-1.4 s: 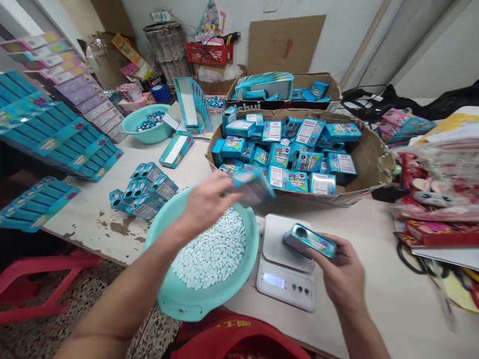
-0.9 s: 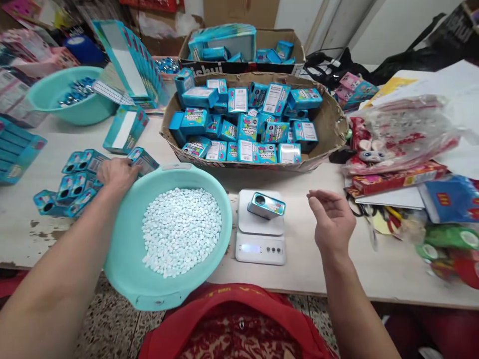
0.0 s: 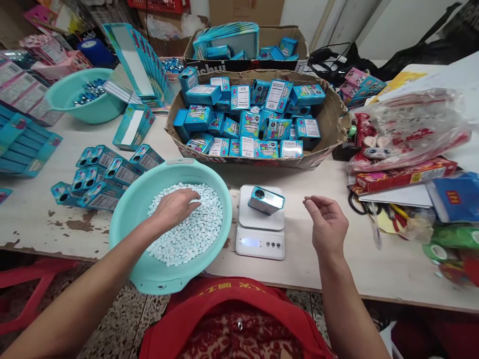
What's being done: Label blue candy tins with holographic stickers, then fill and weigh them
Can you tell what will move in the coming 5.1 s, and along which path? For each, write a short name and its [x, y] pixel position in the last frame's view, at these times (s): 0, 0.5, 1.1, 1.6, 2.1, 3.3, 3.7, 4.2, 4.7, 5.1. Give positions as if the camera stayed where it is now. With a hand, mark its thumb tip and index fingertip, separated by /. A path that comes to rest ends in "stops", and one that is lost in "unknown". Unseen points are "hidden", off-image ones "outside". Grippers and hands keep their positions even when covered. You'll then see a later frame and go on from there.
blue candy tin: [266, 200] [254, 194] [219, 194] [217, 190] [162, 200] [197, 202] [199, 201] [180, 222] [181, 221] [187, 219]
handful of white candies: hidden hidden hidden hidden hidden hidden hidden [131, 226] [146, 220] [153, 223]
left hand: [199, 201]/[200, 199] [192, 180]/[206, 185] [187, 185]/[196, 182] [177, 189]/[188, 184] [149, 212]/[143, 211] [209, 202]/[208, 194] [181, 256]/[185, 251] [127, 204]/[133, 206] [137, 193]/[145, 202] [144, 190]/[155, 204]
right hand: [307, 201]/[313, 198] [253, 202]/[258, 189] [229, 199]/[221, 188] [224, 195]/[221, 182] [181, 197]/[183, 173] [192, 211]/[205, 173] [182, 210]/[207, 176] [176, 229]/[176, 216] [172, 232]/[174, 217] [177, 231]/[180, 214]

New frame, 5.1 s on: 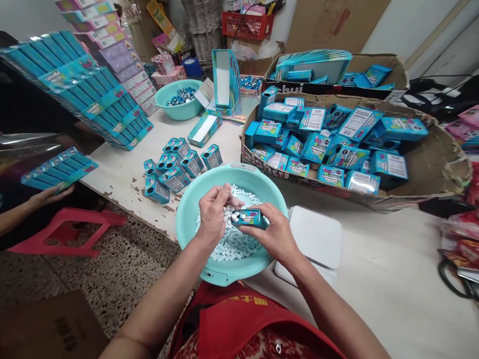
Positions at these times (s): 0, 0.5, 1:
left hand: [231, 183]/[231, 196] [235, 185]/[236, 194] [225, 197]/[222, 198]
right hand: [239, 227]/[244, 212] [236, 226]/[241, 211] [246, 224]/[254, 207]

